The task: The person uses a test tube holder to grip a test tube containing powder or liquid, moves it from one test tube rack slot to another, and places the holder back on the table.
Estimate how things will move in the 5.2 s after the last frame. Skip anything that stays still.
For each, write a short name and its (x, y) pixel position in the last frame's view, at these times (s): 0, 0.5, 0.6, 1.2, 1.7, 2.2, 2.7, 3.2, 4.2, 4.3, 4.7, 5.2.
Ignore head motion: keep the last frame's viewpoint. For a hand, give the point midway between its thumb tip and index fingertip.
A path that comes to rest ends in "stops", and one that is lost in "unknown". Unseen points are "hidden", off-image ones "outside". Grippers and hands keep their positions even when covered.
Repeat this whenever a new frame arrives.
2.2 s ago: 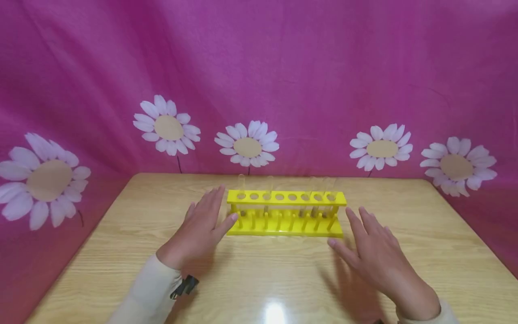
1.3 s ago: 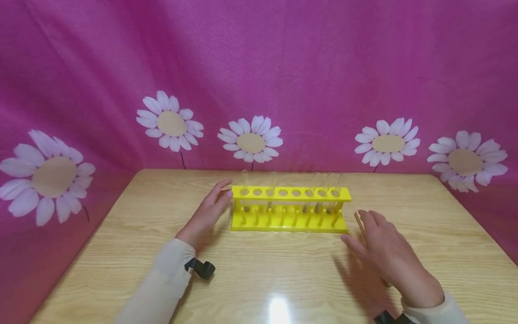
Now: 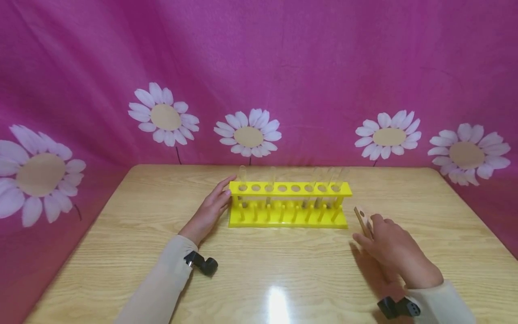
wooden test tube holder: (367, 229) (367, 229) (367, 229) (367, 229) (367, 229) (367, 228) (367, 228) (369, 225) (375, 212) (376, 211) (377, 203) (377, 187)
right hand: (362, 229) (365, 237) (366, 239) (368, 237) (369, 237) (369, 236) (370, 237) (370, 235) (375, 223) (375, 221) (375, 211) (377, 195)

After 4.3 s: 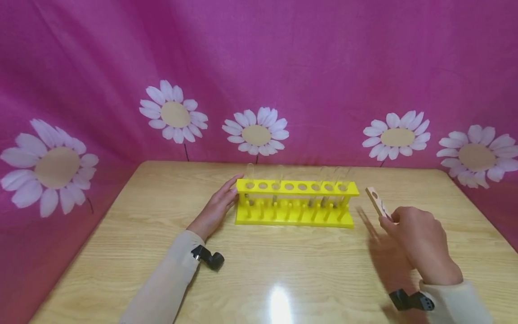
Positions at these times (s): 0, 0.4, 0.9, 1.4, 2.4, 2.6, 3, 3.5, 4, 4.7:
wooden test tube holder: (383, 211) (384, 203) (384, 186) (371, 176) (346, 168) (336, 168) (327, 168) (313, 166) (303, 169) (297, 173)
right hand: (382, 222) (382, 212) (384, 195) (372, 183) (347, 175) (338, 174) (328, 176) (315, 177) (307, 180) (305, 184)

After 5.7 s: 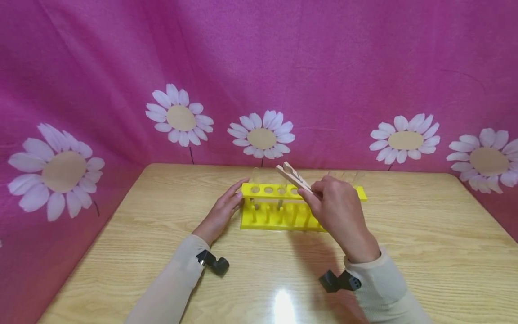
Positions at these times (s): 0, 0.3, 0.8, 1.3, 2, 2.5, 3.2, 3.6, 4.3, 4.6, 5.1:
wooden test tube holder: (298, 182) (297, 183) (296, 189) (294, 191) (293, 194) (293, 195) (292, 193) (293, 190) (293, 187) (294, 184) (294, 180)
glass test tube with dark powder: (282, 190) (282, 190) (282, 190) (282, 190) (282, 190) (282, 188) (282, 186) (283, 184) (283, 179) (284, 176) (284, 172)
right hand: (304, 193) (304, 196) (305, 203) (302, 204) (301, 206) (301, 206) (300, 205) (300, 202) (301, 197) (302, 195) (303, 193)

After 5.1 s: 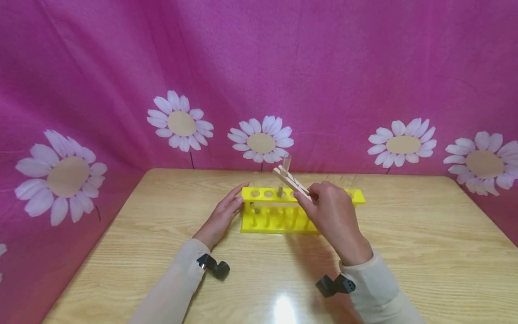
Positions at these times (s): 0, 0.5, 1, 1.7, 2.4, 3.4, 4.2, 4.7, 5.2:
wooden test tube holder: (294, 184) (293, 181) (291, 180) (286, 184) (284, 189) (281, 196) stops
glass test tube with dark powder: (284, 176) (284, 173) (281, 173) (277, 174) (272, 179) (270, 188) (269, 191) stops
right hand: (302, 196) (302, 195) (299, 194) (295, 198) (293, 201) (290, 208) stops

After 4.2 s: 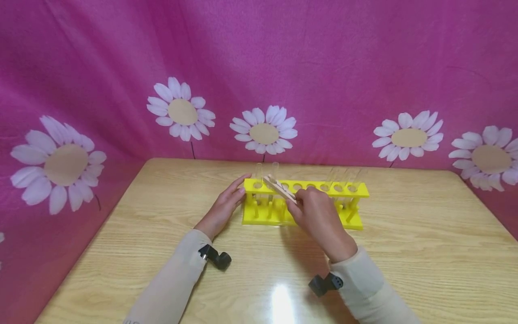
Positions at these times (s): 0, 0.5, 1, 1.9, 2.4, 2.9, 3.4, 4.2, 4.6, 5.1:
wooden test tube holder: (283, 191) (284, 191) (283, 192) (283, 186) (286, 181) (287, 178) (288, 175) (296, 171) (315, 168) (353, 165)
right hand: (293, 201) (293, 202) (292, 202) (293, 199) (292, 193) (293, 189) (295, 185) (301, 180) (320, 177) (357, 173)

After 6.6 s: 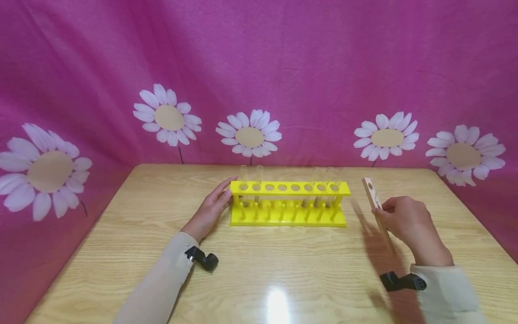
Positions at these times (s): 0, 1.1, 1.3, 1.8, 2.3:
wooden test tube holder: (376, 203) (367, 218) (365, 221) (364, 225) (363, 226)
right hand: (374, 212) (368, 229) (366, 230) stops

